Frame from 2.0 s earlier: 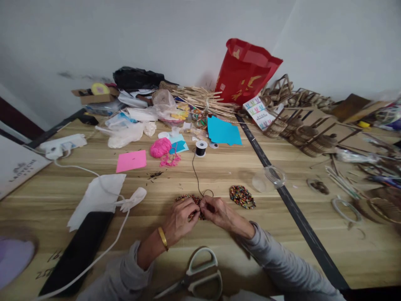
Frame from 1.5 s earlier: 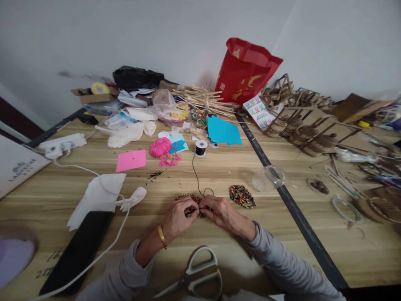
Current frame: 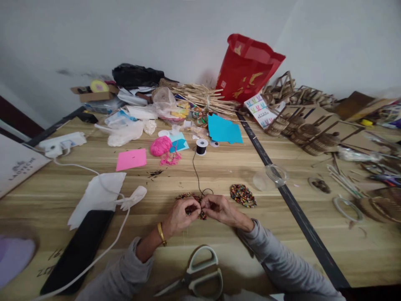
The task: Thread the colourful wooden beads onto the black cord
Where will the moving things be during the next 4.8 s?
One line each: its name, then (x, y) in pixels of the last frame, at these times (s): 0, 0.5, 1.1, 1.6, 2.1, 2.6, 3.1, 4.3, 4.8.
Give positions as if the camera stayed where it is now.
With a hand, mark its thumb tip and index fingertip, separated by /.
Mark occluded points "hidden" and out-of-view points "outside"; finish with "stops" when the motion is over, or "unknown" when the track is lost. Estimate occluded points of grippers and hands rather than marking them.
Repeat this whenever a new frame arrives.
right hand: (202, 211)/(202, 210) (203, 213)/(205, 216) (204, 210)/(204, 213) (203, 212)/(205, 214) (201, 210)/(204, 212) (202, 212)/(204, 213) (206, 212)/(206, 214) (205, 213)/(209, 217) (209, 198)/(212, 209)

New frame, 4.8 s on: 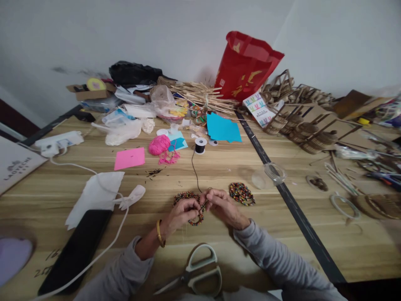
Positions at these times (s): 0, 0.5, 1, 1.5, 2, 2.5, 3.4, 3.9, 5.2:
colourful wooden bead bracelet: (197, 217) (194, 225) (194, 225) (198, 215) (195, 211) (195, 210) (194, 210) (195, 216) (197, 213)
left hand: (201, 214)/(198, 215) (198, 219)/(200, 223) (198, 218)/(197, 221) (203, 208)/(200, 212) (200, 204)/(197, 207) (199, 204)/(197, 206) (199, 203)/(196, 205) (203, 212)/(202, 218) (200, 209)/(200, 213)
right hand: (208, 196)/(210, 208) (205, 200)/(211, 219) (205, 199)/(211, 215) (210, 191)/(205, 189) (199, 213)/(199, 211) (201, 209)/(199, 209) (199, 212)/(198, 212) (205, 208)/(194, 202) (209, 202)/(206, 211)

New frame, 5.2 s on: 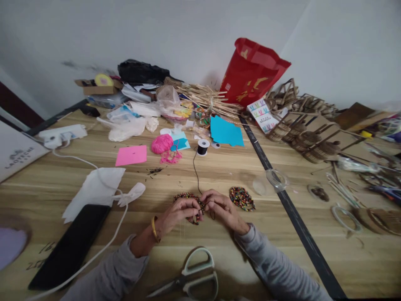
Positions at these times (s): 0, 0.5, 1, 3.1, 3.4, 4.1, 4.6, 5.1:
white-handled scissors: (187, 278) (187, 278) (187, 278) (182, 284) (187, 258) (197, 205) (188, 194) (184, 188)
colourful wooden bead bracelet: (197, 215) (192, 222) (193, 217) (172, 192) (170, 192) (168, 189) stops
black cord: (198, 181) (199, 182) (199, 182) (196, 187) (196, 187) (195, 183) (194, 178) (193, 175)
left hand: (200, 211)/(200, 215) (196, 222)/(196, 223) (196, 221)/(197, 223) (176, 181)/(177, 179) (175, 181)/(175, 179) (171, 180)/(170, 176) stops
right hand: (210, 204)/(206, 213) (209, 202)/(211, 218) (206, 205)/(210, 221) (194, 277)/(188, 274) unknown

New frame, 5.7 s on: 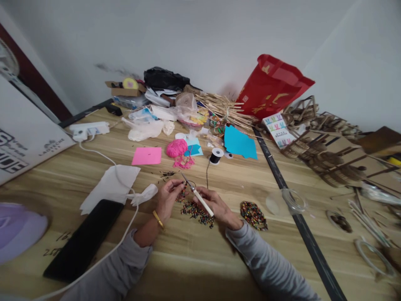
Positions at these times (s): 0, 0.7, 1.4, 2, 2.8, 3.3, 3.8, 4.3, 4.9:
white-handled scissors: (197, 194) (198, 193) (205, 192) (211, 197) (214, 197) (215, 198) (214, 198) (212, 198) (209, 200)
right hand: (193, 199)/(190, 197) (194, 197)/(192, 195) (203, 199)/(198, 192) (207, 203)/(202, 195) (218, 207)/(207, 199) (219, 208)/(206, 201) (216, 205)/(205, 201) (212, 207)/(203, 201) (207, 209)/(201, 203)

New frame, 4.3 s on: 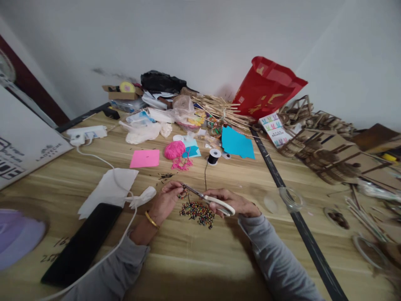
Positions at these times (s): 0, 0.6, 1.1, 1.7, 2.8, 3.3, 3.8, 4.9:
white-handled scissors: (209, 199) (206, 200) (203, 200) (209, 197) (221, 199) stops
colourful wooden bead bracelet: (182, 192) (181, 192) (179, 190) (180, 191) (205, 213) (210, 213) (211, 216) (251, 215)
left hand: (183, 190)/(179, 186) (183, 190)/(179, 187) (180, 186)/(177, 183) (181, 187)/(181, 181) (204, 207)/(203, 205) (208, 217)/(206, 213) (212, 225)/(213, 224) (203, 209)/(204, 210)
right hand: (210, 207)/(201, 202) (205, 210)/(199, 204) (198, 205)/(193, 199) (210, 202)/(206, 195) (209, 216)/(207, 207) (217, 210)/(214, 209) (224, 209)/(218, 206) (259, 207)/(255, 202)

